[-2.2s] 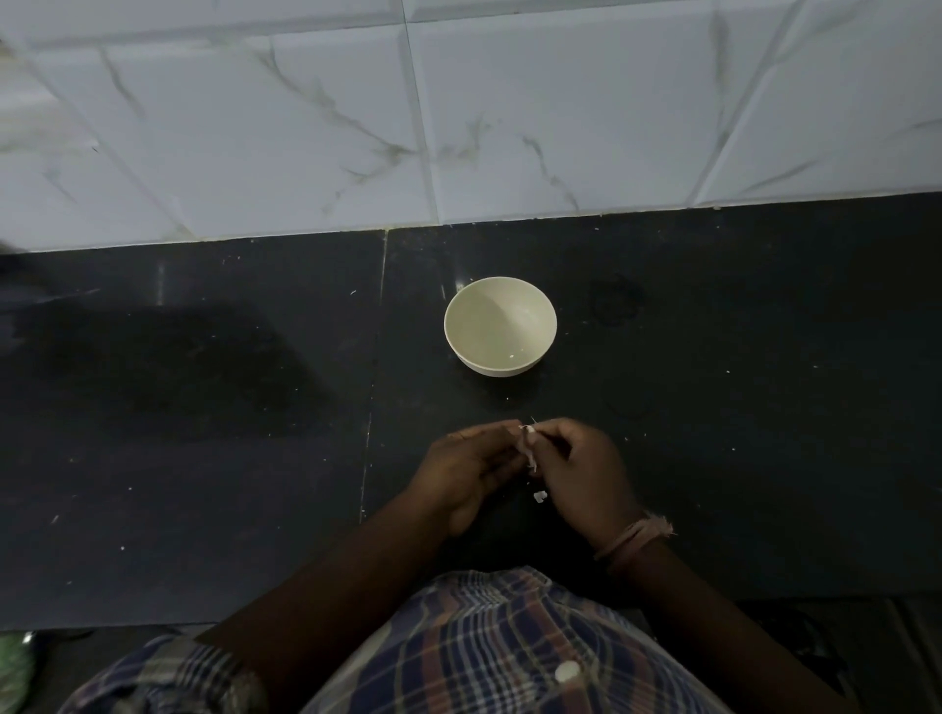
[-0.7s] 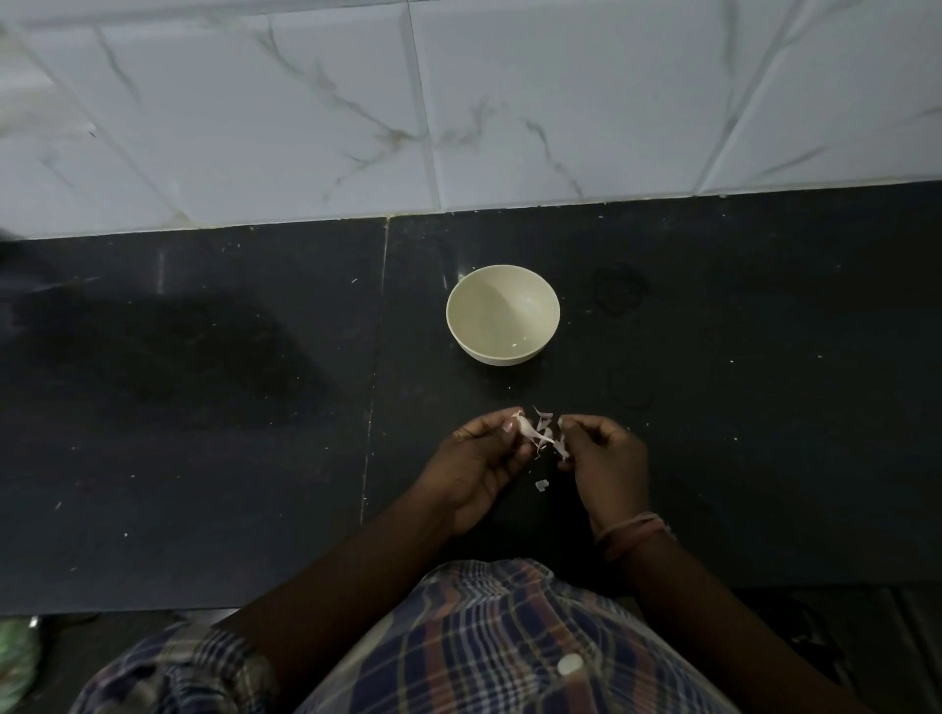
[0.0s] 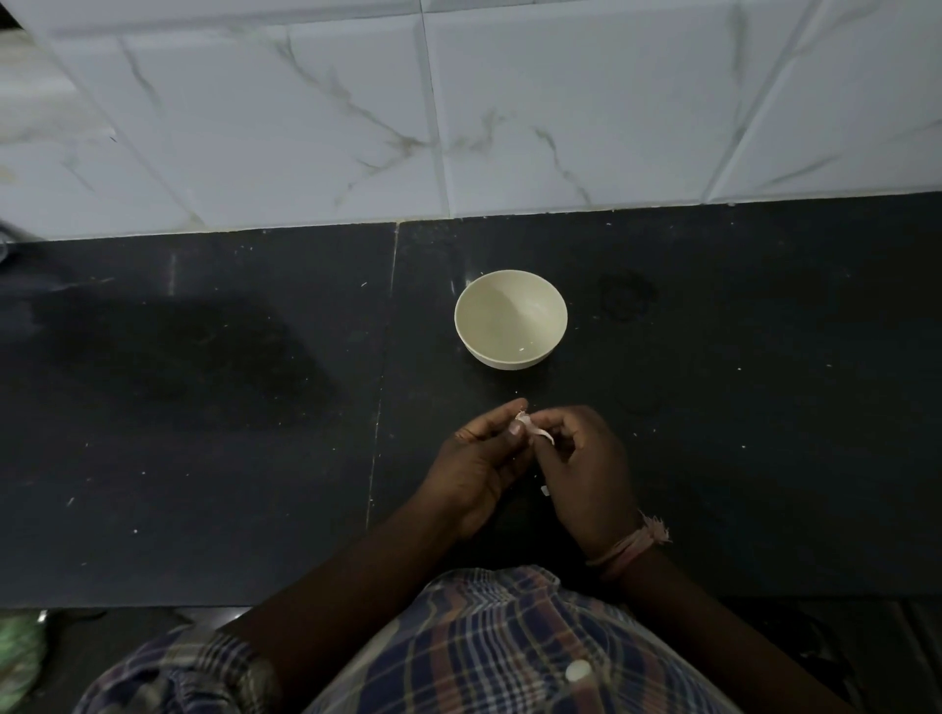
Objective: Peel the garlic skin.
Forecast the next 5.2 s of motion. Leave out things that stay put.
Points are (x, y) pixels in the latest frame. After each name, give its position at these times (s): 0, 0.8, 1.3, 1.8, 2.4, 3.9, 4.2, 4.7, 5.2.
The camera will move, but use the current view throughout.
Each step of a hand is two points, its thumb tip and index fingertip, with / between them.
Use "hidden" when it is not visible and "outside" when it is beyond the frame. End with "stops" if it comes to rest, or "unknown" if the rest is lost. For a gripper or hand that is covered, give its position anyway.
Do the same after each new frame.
small garlic clove cluster: (530, 425) (528, 421) (532, 419) (526, 422) (524, 425) (499, 418) (502, 408) (502, 417) (504, 421)
left hand: (520, 430)/(529, 406) (530, 432)/(529, 410) (530, 426)/(531, 409) (515, 421)/(524, 412) (510, 423)/(527, 437) (498, 426)/(504, 416) (502, 419)/(502, 397) (495, 426)/(506, 405) (493, 431)/(504, 414)
right hand: (535, 431)/(532, 421) (530, 421)/(533, 421) (536, 426)/(535, 427) (523, 429)/(524, 415) (535, 430)/(522, 421) (515, 427)/(507, 423) (519, 414)/(509, 406) (512, 419)/(504, 415) (507, 422)/(507, 418)

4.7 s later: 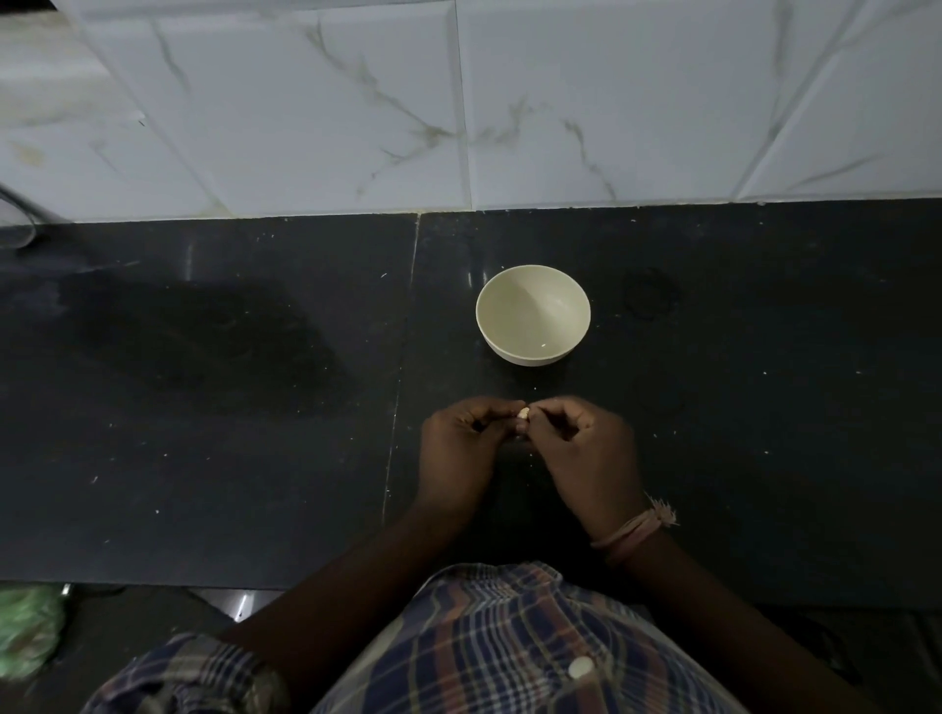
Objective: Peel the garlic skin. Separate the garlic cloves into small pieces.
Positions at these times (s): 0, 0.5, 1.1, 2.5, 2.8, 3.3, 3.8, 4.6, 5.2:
small garlic clove cluster: (524, 414) (525, 418) (532, 417) (535, 422) (530, 424) (552, 438) (571, 449) (546, 455) (546, 450)
left hand: (516, 422)/(529, 401) (514, 428)/(527, 411) (528, 418)/(535, 411) (526, 415)/(537, 408) (526, 421)/(531, 414) (549, 439)/(552, 432) (565, 463)/(571, 458) (539, 461)/(550, 436) (541, 454)/(550, 429)
right hand: (534, 416)/(526, 411) (529, 419)/(529, 414) (547, 410)/(537, 412) (544, 407)/(533, 415) (583, 419)/(573, 421) (587, 432)/(580, 429) (574, 447)/(568, 446) (583, 446)/(577, 438) (552, 453)/(546, 427)

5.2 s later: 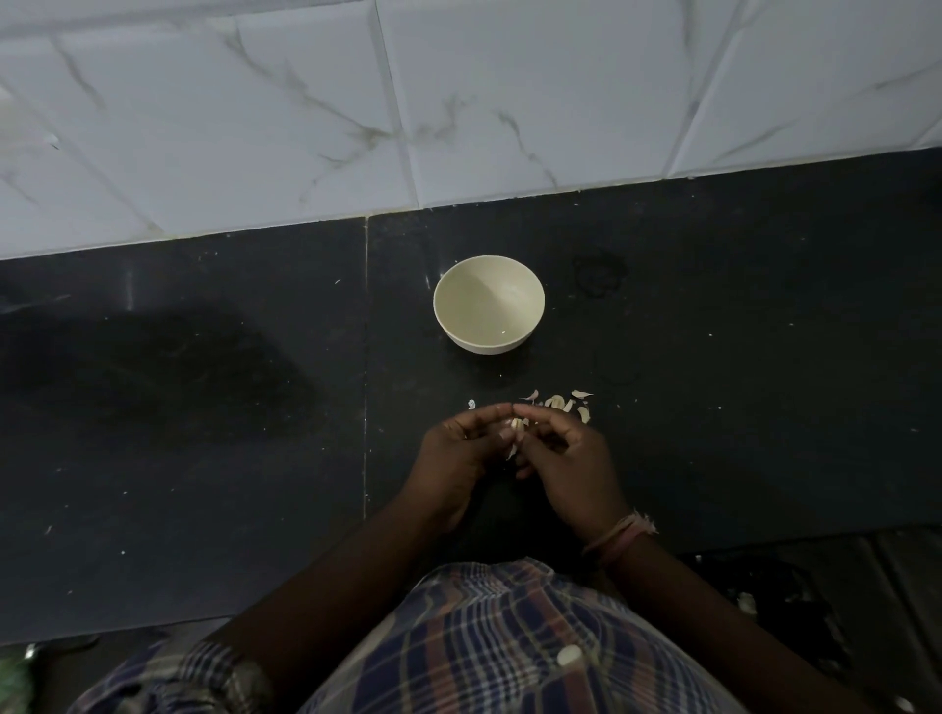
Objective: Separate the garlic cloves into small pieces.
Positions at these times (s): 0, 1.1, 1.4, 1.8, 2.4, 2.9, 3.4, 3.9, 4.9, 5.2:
small garlic clove cluster: (517, 431) (502, 423) (511, 436) (507, 427) (502, 419) (503, 416) (515, 428) stops
left hand: (512, 437)/(518, 411) (496, 431)/(499, 417) (505, 442)/(512, 425) (505, 434)/(514, 416) (506, 427)/(512, 420) (504, 426)/(510, 415) (510, 436)/(518, 428) (518, 432)/(524, 425) (506, 423)/(512, 415) (506, 423)/(510, 412)
right hand: (522, 434)/(514, 410) (517, 427)/(512, 434) (538, 424)/(530, 430) (564, 418)/(570, 405) (514, 426)/(514, 427) (508, 425)/(509, 435) (516, 441)/(514, 450) (520, 437)/(524, 458) (550, 424)/(545, 417) (567, 411)/(563, 398)

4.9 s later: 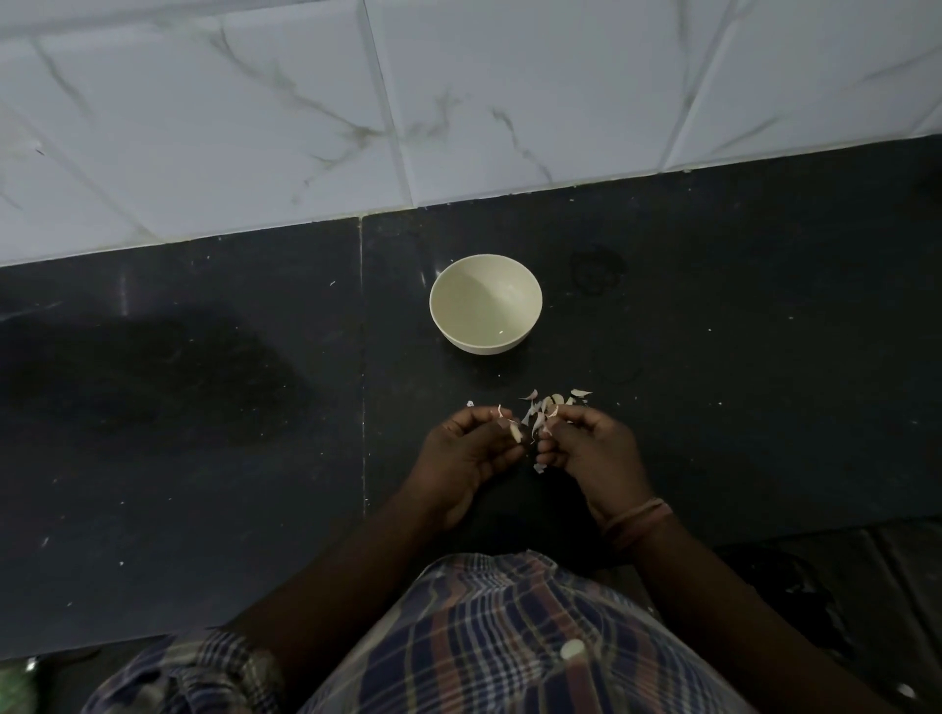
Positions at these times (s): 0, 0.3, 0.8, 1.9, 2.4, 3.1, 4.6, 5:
small garlic clove cluster: (514, 428) (514, 425) (522, 426) (570, 392) hidden hidden hidden hidden
left hand: (506, 424)/(511, 416) (505, 424)/(509, 413) (505, 427)/(510, 419) (546, 408)/(557, 401) (525, 409)/(540, 386) (502, 420)/(508, 416) (540, 420)/(551, 414) (497, 419)/(497, 418)
right hand: (550, 425)/(544, 417) (566, 411)/(563, 398) (530, 433)/(527, 421) (581, 399)/(571, 403) (569, 423)/(563, 413) (573, 451)/(562, 448) (564, 423)/(564, 431) (565, 415)/(559, 416)

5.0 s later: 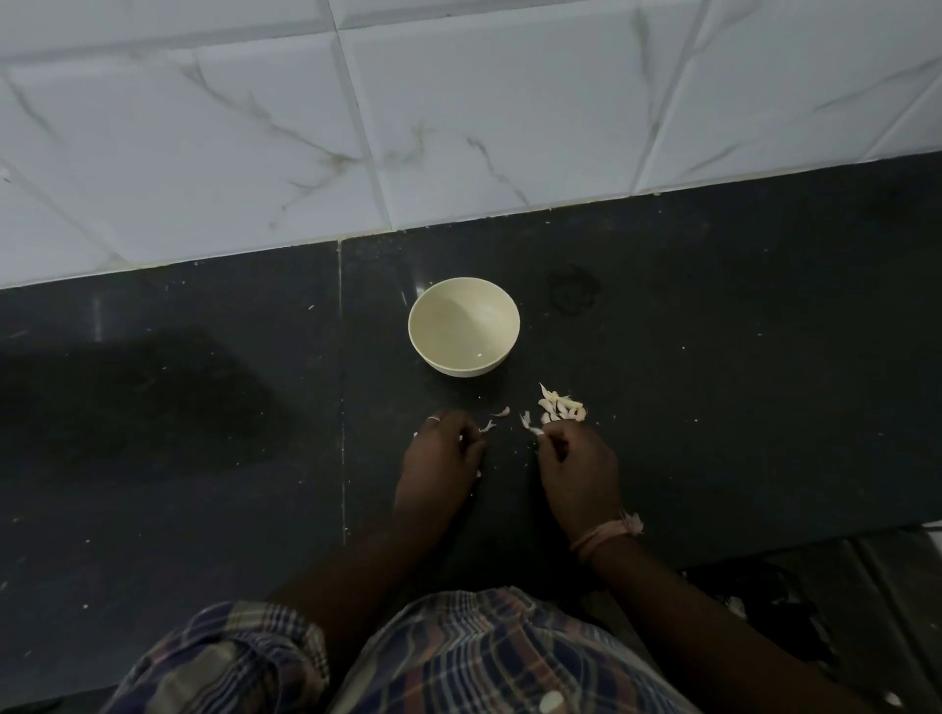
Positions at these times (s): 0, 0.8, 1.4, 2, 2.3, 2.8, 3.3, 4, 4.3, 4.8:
thin garlic clove: (534, 430) (491, 420) (483, 426) (483, 425) (472, 429) (476, 418) stops
left hand: (478, 442)/(478, 441) (489, 430)/(491, 422) (476, 433)/(482, 426) (474, 436)/(483, 428) (463, 437)/(471, 431) (474, 424)/(475, 412) (469, 431)/(480, 422) (468, 415)/(475, 412) (474, 414)/(485, 413) (477, 423)/(490, 419)
right hand: (545, 437)/(539, 437) (501, 421)/(495, 417) (489, 430)/(484, 431) (487, 429)/(480, 439) (476, 433)/(469, 439) (514, 433)/(509, 447) (495, 424)/(497, 432) (483, 414)/(479, 412) (488, 415)/(485, 415) (489, 426)/(486, 429)

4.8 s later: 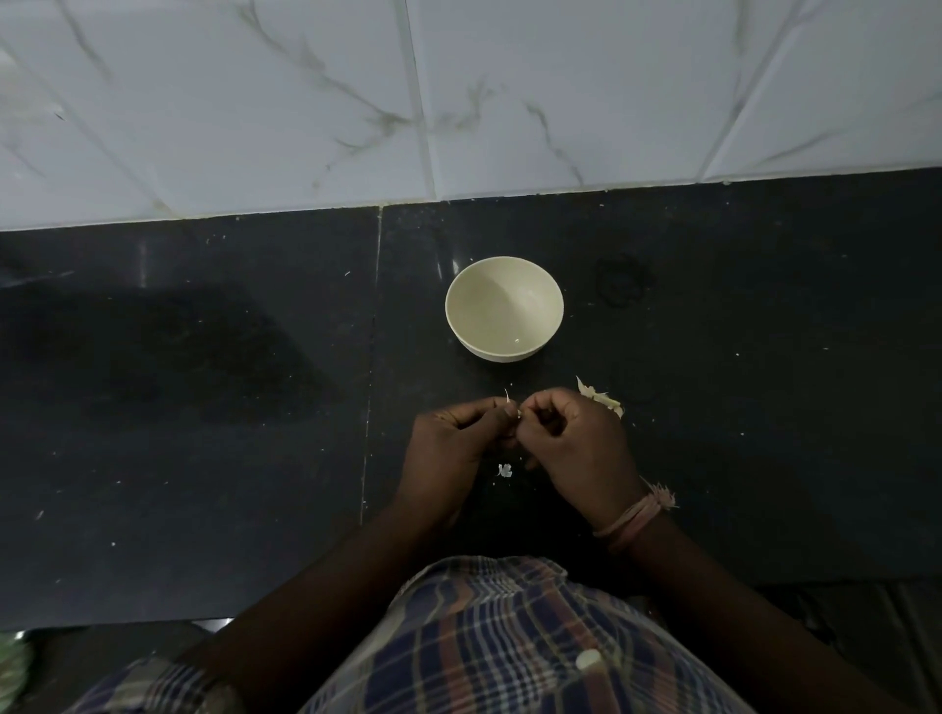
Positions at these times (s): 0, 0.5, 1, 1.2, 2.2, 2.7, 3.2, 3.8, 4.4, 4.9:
thin garlic clove: (514, 411) (521, 413) (531, 413) (530, 411) (513, 418) (512, 424) (515, 426) (514, 412) (509, 407) (488, 405)
left hand: (510, 413)/(524, 411) (515, 417)/(529, 415) (518, 422)/(531, 412) (520, 422)/(533, 413) (509, 430)/(515, 418) (503, 433)/(519, 424) (498, 428)/(516, 423) (503, 417)/(509, 400) (499, 412)/(506, 395) (481, 408)/(483, 391)
right hand: (522, 418)/(519, 420) (526, 422)/(522, 428) (534, 421)/(528, 428) (531, 421)/(525, 427) (528, 424)/(516, 427) (523, 426)/(515, 428) (522, 431)/(515, 431) (521, 415)/(512, 422) (522, 397)/(510, 404) (517, 413)/(512, 408)

